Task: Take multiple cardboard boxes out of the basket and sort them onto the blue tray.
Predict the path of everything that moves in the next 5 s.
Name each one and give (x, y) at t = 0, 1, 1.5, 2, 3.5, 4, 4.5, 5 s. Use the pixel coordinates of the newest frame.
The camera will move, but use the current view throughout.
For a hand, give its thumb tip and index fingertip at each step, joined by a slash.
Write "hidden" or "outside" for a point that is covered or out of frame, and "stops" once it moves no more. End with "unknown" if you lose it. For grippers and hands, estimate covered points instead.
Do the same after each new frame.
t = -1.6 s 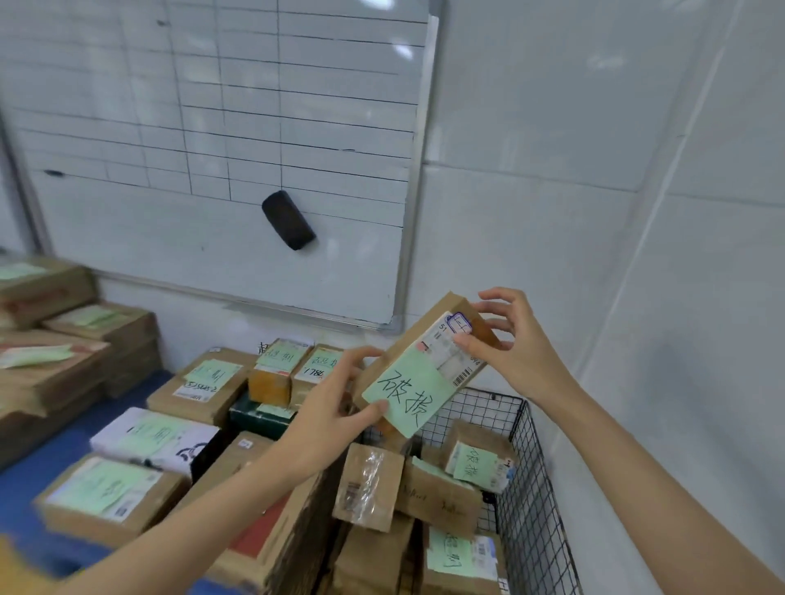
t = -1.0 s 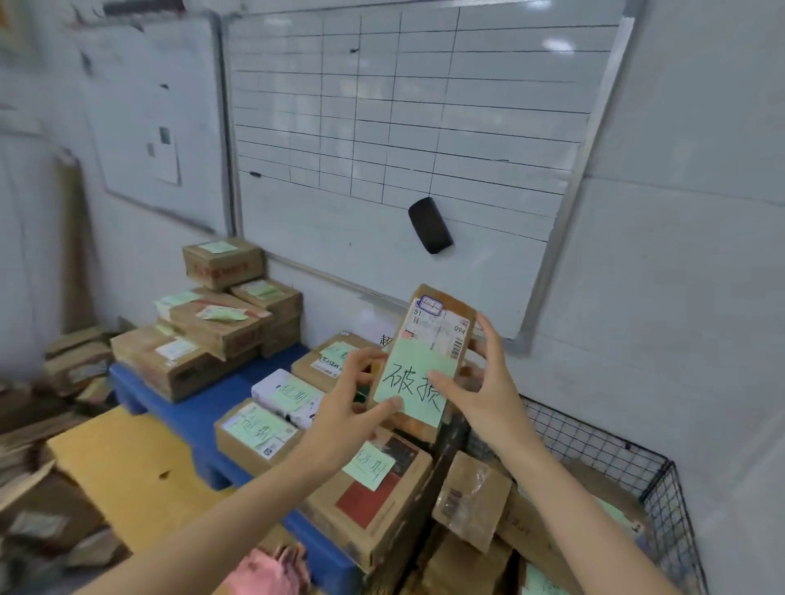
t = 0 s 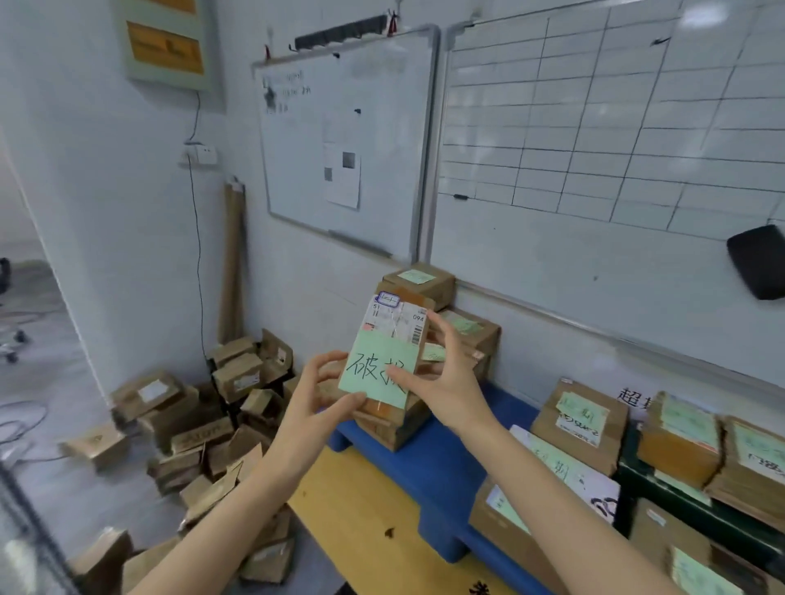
orange-brown box with green 破损 note: (386, 352) (354, 317) (359, 316) (356, 310) (317, 344) (325, 350) (333, 355) (339, 353)
left hand: (364, 391)/(349, 356) (341, 340)/(342, 322) (344, 338)/(349, 324) (341, 333)/(352, 320) (290, 348)/(313, 343) (299, 352)/(320, 340) (317, 353)/(321, 348) (327, 351)/(330, 341)
right hand: (387, 371)/(421, 311) (359, 333)/(373, 312) (375, 326)/(387, 311) (404, 330)/(422, 315) (383, 339)/(400, 326) stops

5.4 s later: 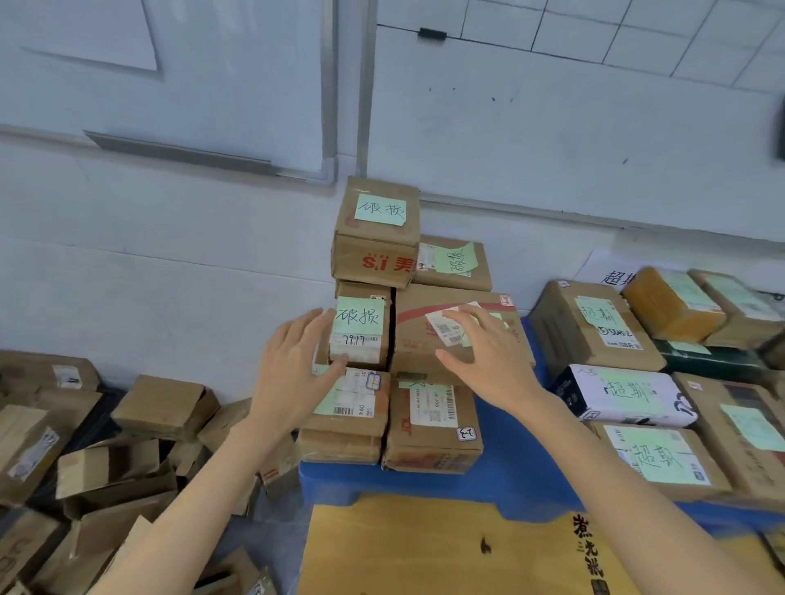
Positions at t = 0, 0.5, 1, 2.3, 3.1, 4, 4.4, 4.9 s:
left hand: (345, 352)/(332, 312) (595, 353)/(570, 313) outside outside outside outside outside outside
right hand: (438, 346)/(445, 307) (693, 376)/(713, 324) outside outside outside outside outside outside

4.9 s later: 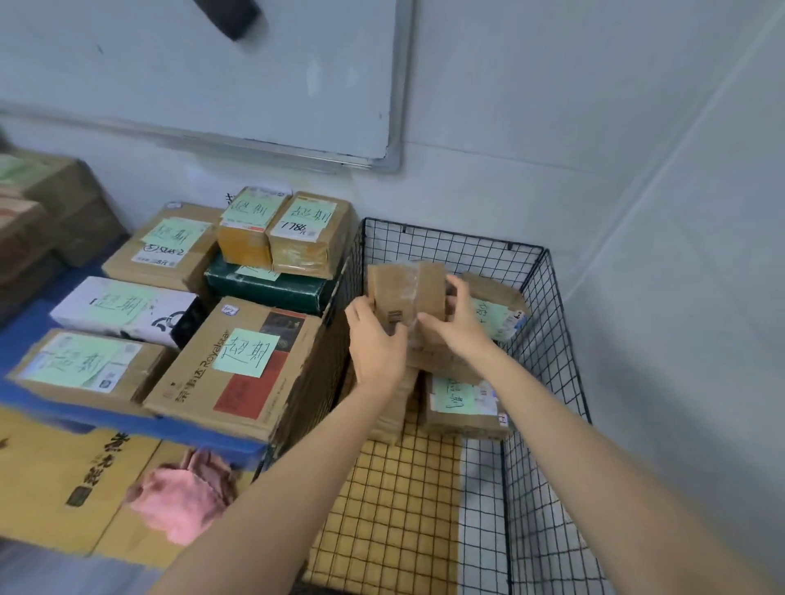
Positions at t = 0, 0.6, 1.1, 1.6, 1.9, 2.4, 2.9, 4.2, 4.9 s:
small clear-taped box with green 超期 note: (407, 297) (460, 181) (459, 148) (391, 164) (311, 207) (175, 243) outside (133, 246) (187, 231)
left hand: (401, 321)/(378, 300) (448, 199)/(402, 144) (443, 190)/(408, 119) (366, 206)/(317, 138) (268, 273)/(195, 179) (119, 304)/(43, 219) outside (68, 273)/(70, 209) (144, 241)/(143, 202)
right hand: (416, 315)/(443, 275) (471, 189)/(516, 146) (479, 167)/(524, 99) (435, 163)/(452, 119) (353, 205)/(355, 160) (184, 235)/(224, 194) outside (146, 227)/(168, 199) (205, 219)/(218, 195)

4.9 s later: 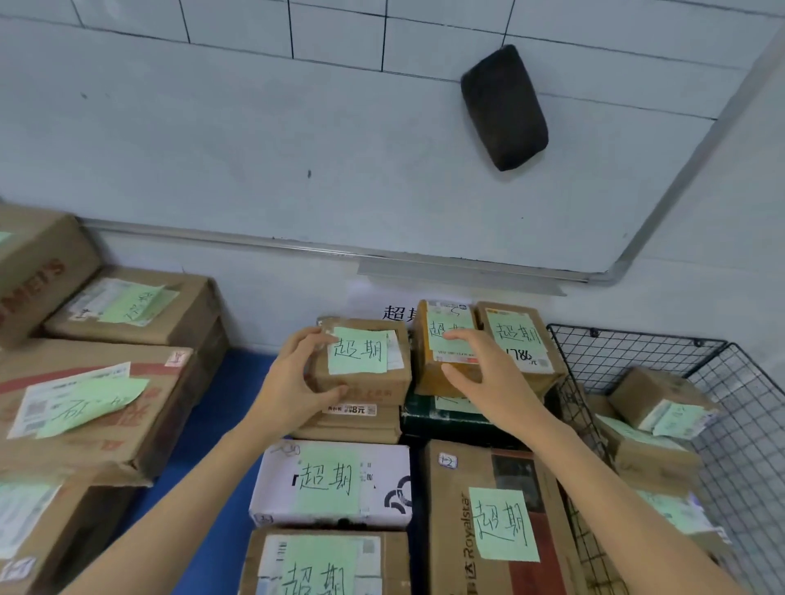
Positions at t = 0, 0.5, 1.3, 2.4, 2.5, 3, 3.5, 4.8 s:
small clear-taped box with green 超期 note: (361, 359) (372, 327) (350, 316) stops
box with green 超期 note and 2-4 sticker: (648, 456) (648, 456) (648, 456) (648, 456) (652, 463) (612, 450) (621, 460) outside
left hand: (346, 390)/(339, 341) (352, 354)/(345, 311) (542, 418)/(504, 351) (742, 463)/(702, 402) (704, 464)/(665, 410) (643, 471)/(609, 425) (657, 471)/(625, 436) outside
right hand: (444, 364)/(443, 331) (460, 367)/(459, 333) (694, 465)/(700, 399) (774, 498)/(771, 447) (747, 497)/(744, 447) (678, 480)/(681, 439) (696, 487)/(693, 446) outside

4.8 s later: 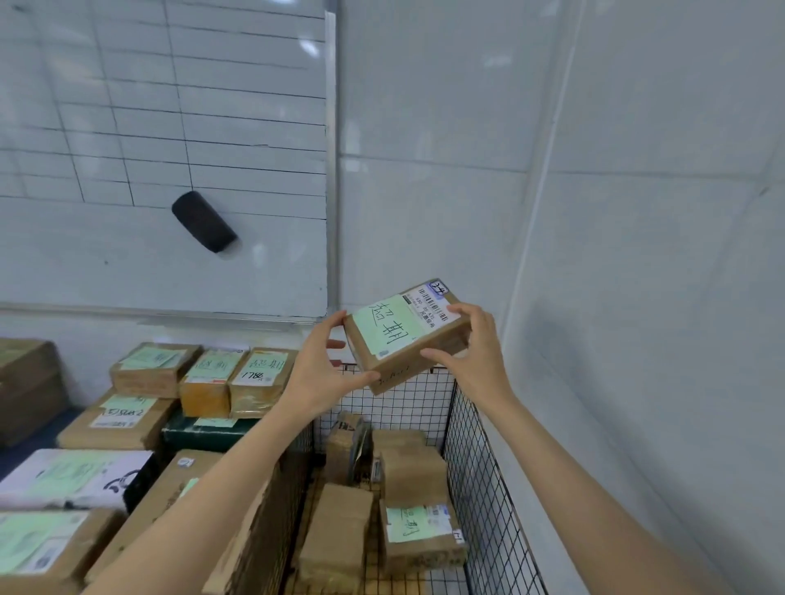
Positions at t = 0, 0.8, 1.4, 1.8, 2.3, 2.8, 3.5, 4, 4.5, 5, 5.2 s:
box with green 超期 note and 2-4 sticker: (407, 334) (379, 262) (296, 303) (214, 340) (157, 338) (162, 346) (127, 383) (123, 415) (105, 412) (120, 410) (114, 407)
left hand: (379, 375)/(347, 311) (391, 337)/(322, 266) (251, 372)/(230, 335) (152, 415)/(134, 372) (88, 393)/(64, 353) (80, 392)/(76, 347) (15, 369)/(38, 339) (26, 412)/(42, 391) (25, 420)/(21, 413) (56, 404)/(45, 414) (60, 401)/(45, 389)
right hand: (421, 353)/(447, 307) (398, 302)/(415, 264) (293, 366)/(327, 297) (207, 397)/(242, 325) (139, 379)/(165, 318) (128, 368)/(164, 321) (111, 402)/(114, 347) (112, 416)/(117, 365) (133, 398)/(143, 371) (157, 399)/(170, 375) (165, 394)/(177, 373)

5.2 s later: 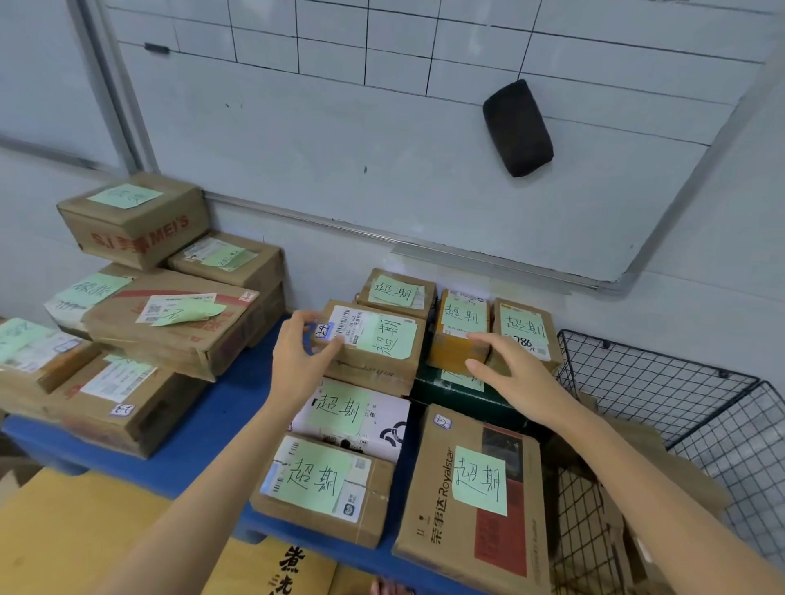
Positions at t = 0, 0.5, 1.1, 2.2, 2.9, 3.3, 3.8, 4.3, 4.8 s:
small brown box with green 破损 note: (702, 514) (702, 514) (702, 514) (702, 514) (686, 487) (684, 486) (772, 418) outside outside
left hand: (341, 337)/(325, 319) (361, 338)/(346, 314) (379, 337)/(363, 302) (767, 470)/(726, 401) (672, 507)/(642, 456) (685, 519)/(653, 464) (745, 449)/(699, 379) outside outside
right hand: (467, 362)/(465, 332) (480, 367)/(488, 326) (539, 385)/(552, 336) (754, 490)/(772, 432) (696, 511)/(709, 469) (694, 502)/(703, 474) (764, 435)/outside outside outside

